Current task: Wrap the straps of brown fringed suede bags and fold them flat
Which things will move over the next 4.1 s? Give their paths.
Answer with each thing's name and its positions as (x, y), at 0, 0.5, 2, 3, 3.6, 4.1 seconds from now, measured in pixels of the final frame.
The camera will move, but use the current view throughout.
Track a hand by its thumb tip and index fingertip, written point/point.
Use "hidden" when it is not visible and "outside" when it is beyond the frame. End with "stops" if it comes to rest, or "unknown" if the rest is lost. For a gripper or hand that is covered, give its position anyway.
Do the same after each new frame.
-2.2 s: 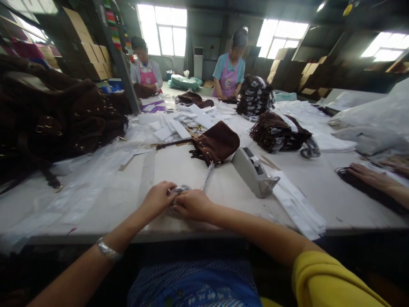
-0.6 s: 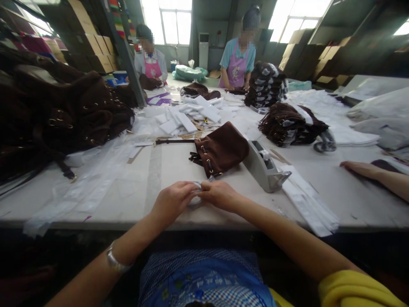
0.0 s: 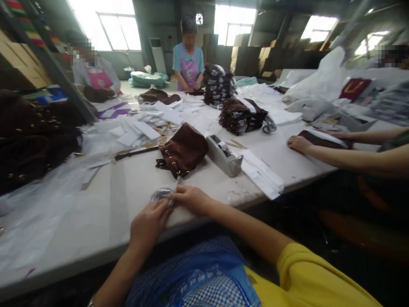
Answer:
brown fringed suede bag with straps: (184, 150) (185, 147) (165, 143) (168, 143) (172, 145) (178, 145)
white and brown paper band: hidden hidden hidden hidden (118, 153) (182, 193)
left hand: (171, 208)/(172, 201) (164, 200)/(167, 200) (165, 199)/(174, 199) (162, 199)/(172, 201) (163, 198)/(172, 197) (160, 192)/(167, 191)
right hand: (177, 202)/(169, 198) (198, 196)/(191, 192) (122, 179)/(105, 179) unknown

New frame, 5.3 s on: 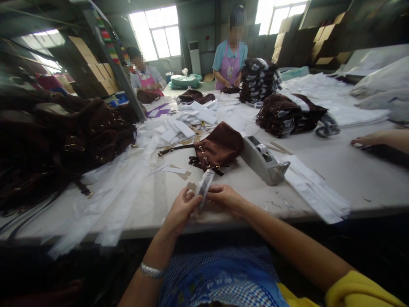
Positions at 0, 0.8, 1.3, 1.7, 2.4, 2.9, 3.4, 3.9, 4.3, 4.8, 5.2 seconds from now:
white and brown paper band: (204, 193) (203, 196) (201, 202) (198, 201) (199, 197) (201, 195) (203, 192) (200, 195) (198, 196) stops
piece of clear tape: hidden hidden hidden hidden hidden hidden hidden hidden hidden (281, 156) (278, 178)
right hand: (205, 196)/(201, 193) (214, 201)/(209, 195) (205, 202)/(206, 199) (204, 202)/(207, 198) (199, 198)/(206, 198) (200, 198)/(202, 191) (207, 194)/(206, 191) (215, 191)/(215, 187) (276, 151)/(274, 160) (295, 159)/(292, 162) (276, 178)/(276, 181)

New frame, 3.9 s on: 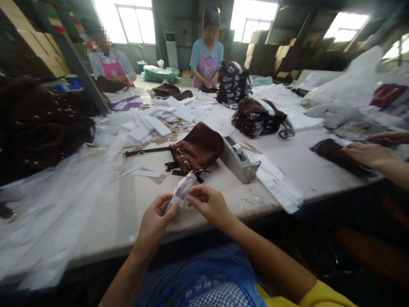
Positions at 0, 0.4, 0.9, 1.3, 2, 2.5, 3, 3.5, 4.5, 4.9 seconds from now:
piece of clear tape: hidden hidden (255, 156) (253, 177) (182, 202) (181, 202) (182, 202) (182, 202) hidden hidden
left hand: (179, 202)/(175, 195) (175, 202)/(171, 195) (174, 203)/(171, 196) (172, 200)/(170, 194) (181, 205)/(179, 198) (180, 206)/(179, 198) (181, 207)/(178, 199) (183, 209)/(178, 200) (159, 159)/(162, 155) (163, 144)/(161, 139)
right hand: (193, 195)/(193, 190) (251, 151)/(249, 160) (267, 160)/(264, 162) (251, 177)/(251, 180) (182, 205)/(186, 210) (186, 205)/(184, 210) (187, 203)/(185, 202) (187, 203)/(183, 199) (216, 195)/(211, 184) (201, 204)/(194, 201)

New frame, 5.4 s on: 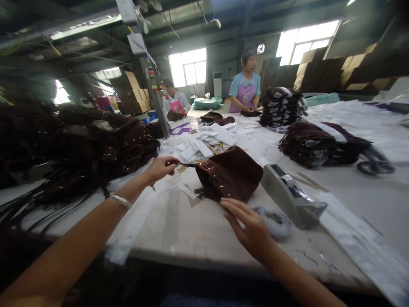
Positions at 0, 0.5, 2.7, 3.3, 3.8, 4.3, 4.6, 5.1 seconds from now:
brown fringed suede bag with straps: (230, 175) (231, 181) hidden hidden (245, 179) (230, 183) stops
translucent strap sleeve: hidden hidden (379, 232) (402, 224) (184, 179) (161, 205) (166, 205) (172, 216)
left hand: (179, 166)/(180, 166) (174, 218)/(177, 212) (362, 226)/(364, 226) (398, 217)/(396, 218) (179, 183)/(178, 179) (159, 206)/(157, 202) (162, 205)/(161, 199) (178, 211)/(179, 209)
right hand: (227, 215)/(219, 202) (193, 202)/(194, 203) unknown

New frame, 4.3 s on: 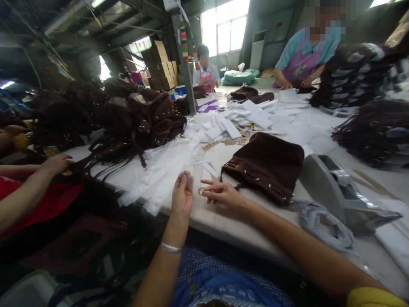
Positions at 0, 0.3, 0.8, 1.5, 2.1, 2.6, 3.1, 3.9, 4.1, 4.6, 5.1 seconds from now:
translucent strap sleeve: (187, 177) (192, 177) (196, 188) (191, 184) (195, 184) (196, 184) (191, 184) (194, 183) (193, 182) (195, 182) (197, 182)
left hand: (186, 177)/(184, 174) (188, 177)/(188, 172) (203, 185)/(203, 183) (190, 180)/(188, 180) (196, 181)/(194, 179) (198, 182)/(196, 181) (190, 180)/(191, 181) (199, 180)/(196, 180) (196, 180)/(193, 179) (195, 179)/(193, 180) (201, 179)/(198, 179)
right hand: (205, 196)/(201, 195) (207, 192)/(203, 193) (208, 191)/(202, 191) (208, 187)/(207, 191) (208, 188)/(204, 186) (209, 184)/(206, 183) (209, 185)/(206, 185) (210, 185)/(206, 185) (210, 185)/(206, 185) (212, 183)/(209, 184) (212, 184)/(210, 185)

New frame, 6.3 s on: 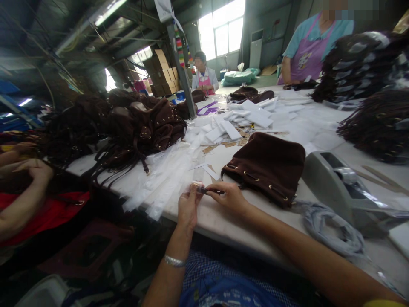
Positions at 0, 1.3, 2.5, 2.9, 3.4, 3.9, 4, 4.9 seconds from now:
translucent strap sleeve: (197, 187) (191, 187) (196, 184) (198, 185) (207, 185) (213, 183) (214, 182) (214, 178)
left hand: (196, 184)/(198, 185) (205, 187)/(202, 184) (213, 184)/(209, 181) (218, 185)/(216, 182) (210, 188)/(210, 181) (217, 189)/(215, 183) (218, 188)/(216, 183) (223, 179)/(218, 177)
right hand: (208, 193)/(205, 190) (213, 188)/(211, 187) (219, 181)/(214, 179) (220, 183)/(212, 177) (220, 184)/(212, 183) (221, 182)/(213, 176) (225, 182)/(213, 176) (220, 182)/(219, 179)

